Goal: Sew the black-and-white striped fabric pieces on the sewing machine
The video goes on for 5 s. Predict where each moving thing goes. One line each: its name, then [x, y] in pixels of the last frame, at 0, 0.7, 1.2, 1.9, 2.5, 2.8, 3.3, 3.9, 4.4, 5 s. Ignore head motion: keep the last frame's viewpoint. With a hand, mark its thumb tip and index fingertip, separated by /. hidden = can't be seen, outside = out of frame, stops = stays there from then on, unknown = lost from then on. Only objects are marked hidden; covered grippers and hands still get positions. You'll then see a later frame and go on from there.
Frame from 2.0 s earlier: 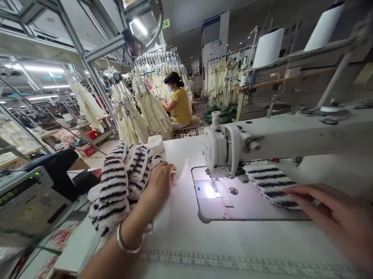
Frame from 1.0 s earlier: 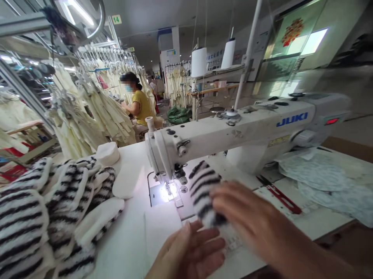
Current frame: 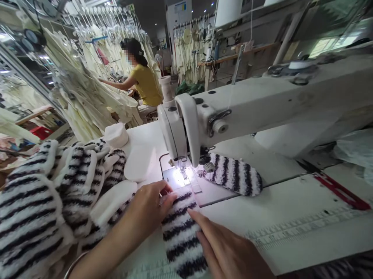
black-and-white striped fabric piece: [183, 232] [188, 224] [183, 204] [181, 203] [180, 196] [178, 187] [176, 182] [176, 181] [177, 183] [179, 191]
left hand: [175, 194]/[171, 199] [175, 205]/[182, 190] [172, 200]/[184, 182] [171, 209]/[173, 213] [180, 217]/[190, 215] [179, 207]/[187, 206] [174, 187]/[182, 182] [174, 183]/[180, 183] [173, 189]/[178, 185] [173, 200]/[180, 192]
right hand: [204, 234]/[188, 211] [209, 228]/[191, 205] [200, 201]/[183, 185] [206, 197]/[193, 204] [212, 243]/[190, 219] [204, 235]/[187, 214] [201, 204]/[184, 189] [203, 199]/[183, 184] [207, 206]/[186, 189] [210, 192]/[187, 185]

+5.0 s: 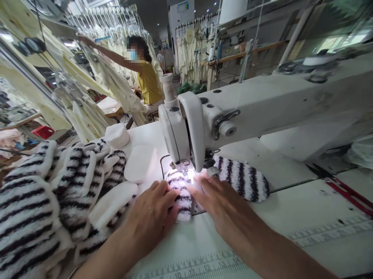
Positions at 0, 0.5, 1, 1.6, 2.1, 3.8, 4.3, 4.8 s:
black-and-white striped fabric piece: [180, 195] [179, 187] [176, 185] [165, 165] [163, 163] outside [167, 256] [115, 266]
left hand: [174, 204]/[182, 196] [183, 212]/[187, 215] [183, 214]/[194, 210] [175, 185]/[185, 182] [170, 184]/[179, 181] outside/[174, 257] unknown
right hand: [213, 197]/[189, 189] [233, 218]/[200, 196] [219, 225]/[193, 204] [213, 200]/[189, 186] [219, 226]/[192, 206] [151, 227]/[169, 245] [189, 244]/[187, 230] [132, 274]/[126, 236]

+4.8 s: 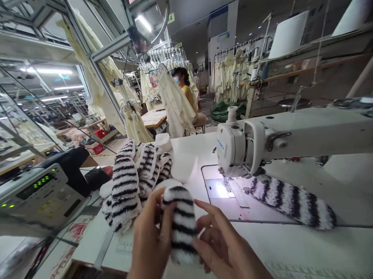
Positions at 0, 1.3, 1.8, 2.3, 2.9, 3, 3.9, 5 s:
black-and-white striped fabric piece: [181, 225] [156, 199] stops
black-and-white striped fabric piece: [291, 201] [289, 199] [324, 209] [240, 250] [230, 243] [228, 241] [236, 233] [225, 209]
white lining piece: [184, 167] [239, 223] [246, 220] hidden hidden hidden hidden hidden
left hand: [171, 203]/[169, 195] [224, 237]/[231, 223] unknown
right hand: [198, 229]/[191, 206] [322, 210]/[312, 207] outside/[363, 206] unknown

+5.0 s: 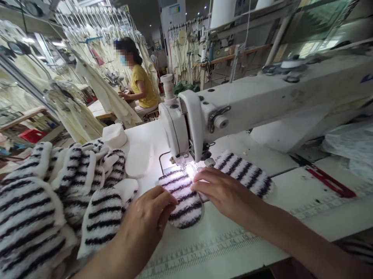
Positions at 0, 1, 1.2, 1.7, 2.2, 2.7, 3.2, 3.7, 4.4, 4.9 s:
black-and-white striped fabric piece: [182, 198] [188, 198] [187, 200] [182, 192] [177, 181] [172, 175] [177, 178] [177, 182] [181, 188] [180, 183]
left hand: [172, 203]/[179, 206] [178, 208]/[182, 211] [181, 205]/[191, 203] [174, 219]/[188, 207] [173, 198]/[186, 190] [167, 191]/[183, 179] [172, 184]/[181, 181] [168, 188]/[180, 180] [176, 196]/[182, 194] [186, 207]/[190, 203]
right hand: [205, 188]/[192, 194] [212, 191]/[198, 197] [230, 227]/[198, 208] [210, 235]/[192, 214] [207, 210]/[186, 194] [208, 190]/[185, 180] [205, 197]/[184, 183] [209, 201]/[186, 187] [206, 191]/[186, 184] [230, 198]/[199, 185]

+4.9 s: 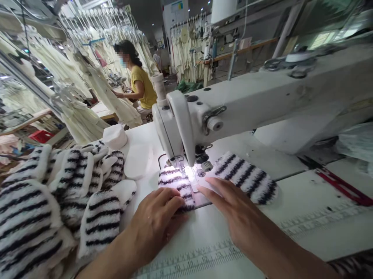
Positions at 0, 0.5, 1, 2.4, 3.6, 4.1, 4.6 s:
black-and-white striped fabric piece: [177, 186] [175, 187] [171, 175] [162, 163] hidden outside [170, 255]
white lining piece: hidden hidden hidden hidden hidden outside [176, 261]
left hand: [182, 211]/[187, 207] [182, 216]/[188, 213] [179, 199]/[189, 196] [170, 192]/[181, 174] unknown
right hand: [229, 202]/[197, 188] [221, 229]/[190, 205] [210, 199]/[190, 189] [223, 217]/[194, 197] unknown

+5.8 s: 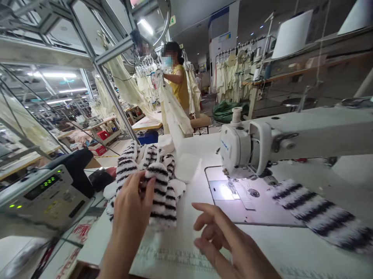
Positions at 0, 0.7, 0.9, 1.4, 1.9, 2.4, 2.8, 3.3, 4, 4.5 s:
black-and-white striped fabric piece: [160, 194] [153, 193] [152, 189] stops
black-and-white striped fabric piece: [321, 215] [321, 215] [321, 215] [308, 199] [269, 258] [233, 230] [231, 233] [233, 233] [237, 228] [235, 217]
white lining piece: [187, 167] [184, 168] [218, 215] [239, 220] [230, 209] [249, 266] hidden hidden hidden hidden
left hand: [152, 181]/[149, 175] [150, 181]/[153, 175] [190, 215]/[202, 203] [276, 265]/[274, 239] [266, 234]/[263, 233] [233, 205]/[227, 202] [228, 198]/[224, 199] [231, 196]/[224, 199] [230, 209]/[245, 200] [228, 203]/[241, 193]
right hand: [198, 224]/[191, 213] [186, 158]/[186, 161] [239, 218]/[225, 215] [348, 209]/[342, 218] [323, 269]/[294, 234] [256, 234]/[250, 236] [267, 242]/[242, 219] [275, 246]/[246, 216] [261, 224]/[238, 202] [262, 215]/[238, 197]

